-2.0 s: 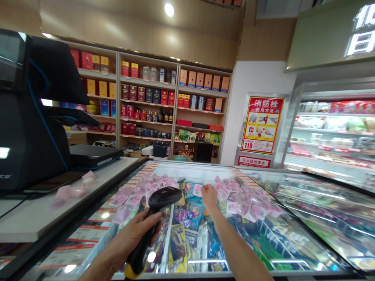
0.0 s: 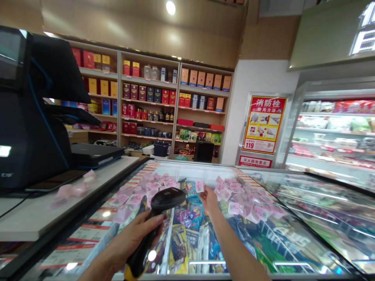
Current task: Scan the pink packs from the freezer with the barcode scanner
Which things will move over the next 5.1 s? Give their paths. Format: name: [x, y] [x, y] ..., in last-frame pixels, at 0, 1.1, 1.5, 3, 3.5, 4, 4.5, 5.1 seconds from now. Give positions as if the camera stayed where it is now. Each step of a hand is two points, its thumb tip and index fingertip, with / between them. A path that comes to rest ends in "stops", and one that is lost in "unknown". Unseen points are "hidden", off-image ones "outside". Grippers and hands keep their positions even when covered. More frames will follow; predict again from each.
black and yellow barcode scanner: [152, 226] [136, 219] [145, 221] [133, 219] [144, 220] [157, 219] [180, 212] [203, 204]
small pink pack: [199, 186] [206, 195] [206, 195] hidden hidden hidden hidden hidden
small pink pack: hidden [171, 186] [185, 187] [209, 191] [209, 191] hidden hidden hidden
small pink pack: hidden hidden [169, 185] [169, 185] [183, 186] [200, 191] hidden hidden
left hand: [165, 215]/[162, 224] [146, 209]/[144, 225] [156, 211]/[153, 225] [147, 207]/[142, 225] [156, 209]/[153, 224] [170, 207]/[166, 220] [188, 201]/[185, 213] [164, 200]/[160, 190]
right hand: [206, 186]/[203, 187] [178, 190]/[176, 181] [189, 192]/[187, 185] [171, 193]/[176, 179] [185, 191]/[188, 178] [200, 194]/[199, 187] [214, 192]/[216, 184] [203, 191]/[200, 197]

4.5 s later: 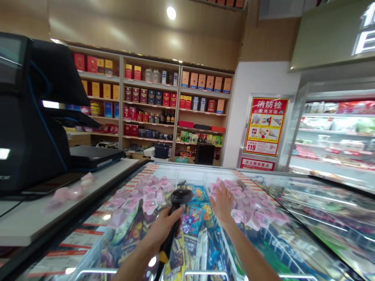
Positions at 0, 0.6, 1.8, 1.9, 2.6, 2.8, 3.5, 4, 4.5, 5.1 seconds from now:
black and yellow barcode scanner: [175, 219] [200, 209] [214, 217] [223, 213] [229, 212] [225, 215] [221, 217] [229, 209] [233, 207] [218, 219]
small pink pack: hidden [157, 198] [173, 198] [175, 196] [202, 191] [202, 191] [202, 191] [202, 191] [202, 191] hidden
small pink pack: hidden hidden hidden hidden [168, 185] [168, 185] [184, 188] [195, 190] [207, 192] [203, 195]
left hand: [183, 206]/[181, 219] [160, 204]/[156, 194] [176, 199]/[174, 195] [178, 198]/[175, 195] [170, 193]/[171, 185] [167, 193]/[165, 191] [180, 186]/[182, 188] unknown
right hand: [213, 196]/[215, 188] [200, 195]/[197, 202] [209, 204]/[207, 218] [218, 201]/[216, 212] [224, 196]/[223, 205] [220, 198]/[216, 205] [218, 200]/[213, 212] [225, 195]/[223, 202] [230, 193]/[227, 201] [214, 202]/[209, 212]

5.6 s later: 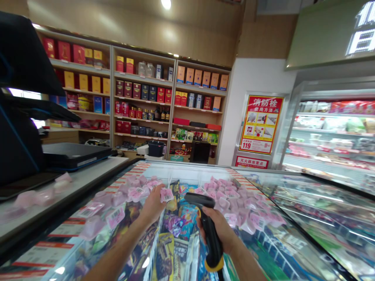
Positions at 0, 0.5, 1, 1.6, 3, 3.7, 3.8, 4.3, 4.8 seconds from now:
black and yellow barcode scanner: [208, 228] [218, 215] [206, 206] [194, 221] [211, 214] [174, 223] [171, 225] [168, 230] [175, 231]
small pink pack: [166, 194] [179, 195] [190, 197] hidden hidden hidden hidden hidden hidden
small pink pack: hidden hidden hidden [145, 196] [199, 200] [188, 198] stops
small pink pack: hidden hidden hidden hidden hidden [116, 212] [115, 214] [134, 201] [153, 195]
left hand: [162, 200]/[165, 188] [179, 196]/[177, 192] [183, 197]/[183, 188] [148, 198]/[145, 188] [202, 202]/[200, 195] [117, 212]/[113, 209] [117, 214]/[115, 210] [136, 205]/[136, 199] [155, 198]/[155, 193]
right hand: [204, 207]/[197, 223] [214, 198]/[212, 208] [201, 190]/[202, 199] [190, 202]/[188, 213] [207, 196]/[206, 207] [169, 203]/[168, 213] [168, 204]/[167, 215] [163, 210]/[161, 221] [169, 210]/[166, 224]

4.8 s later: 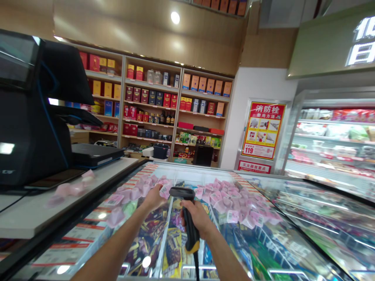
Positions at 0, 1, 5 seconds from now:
black and yellow barcode scanner: [188, 218] [207, 213] [196, 211]
right hand: [183, 201]/[181, 212] [203, 197]/[202, 208] [193, 195]/[190, 206]

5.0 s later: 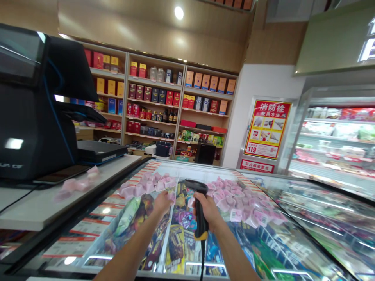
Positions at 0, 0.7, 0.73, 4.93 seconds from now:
black and yellow barcode scanner: [200, 208] [207, 200] [207, 200] [198, 208]
small pink pack: [171, 197] [198, 195] [198, 195] hidden
left hand: [174, 195]/[172, 192] [197, 197]/[196, 188] [195, 195]/[194, 186] [166, 177]/[165, 176]
right hand: [196, 192]/[193, 204] [205, 186]/[201, 196] [205, 186]/[201, 196] [195, 192]/[193, 203]

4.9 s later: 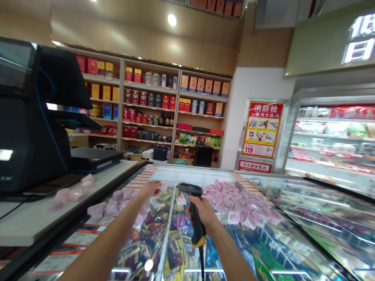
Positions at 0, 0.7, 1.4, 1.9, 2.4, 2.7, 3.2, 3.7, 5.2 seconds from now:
black and yellow barcode scanner: [195, 213] [202, 212] [197, 214] [193, 216] [194, 215] [191, 216] [201, 213] [198, 214] [203, 213]
small pink pack: [163, 187] [176, 193] [188, 199] hidden hidden hidden hidden hidden hidden
small pink pack: hidden hidden hidden hidden [162, 190] [165, 191] [180, 195] [182, 199] [182, 199]
right hand: [191, 196]/[189, 208] [198, 195]/[196, 205] [194, 198]/[191, 207] [190, 198]/[187, 208] [191, 197]/[187, 210] [188, 197]/[185, 208] [198, 195]/[195, 204] [194, 198]/[191, 207] [199, 196]/[196, 204]

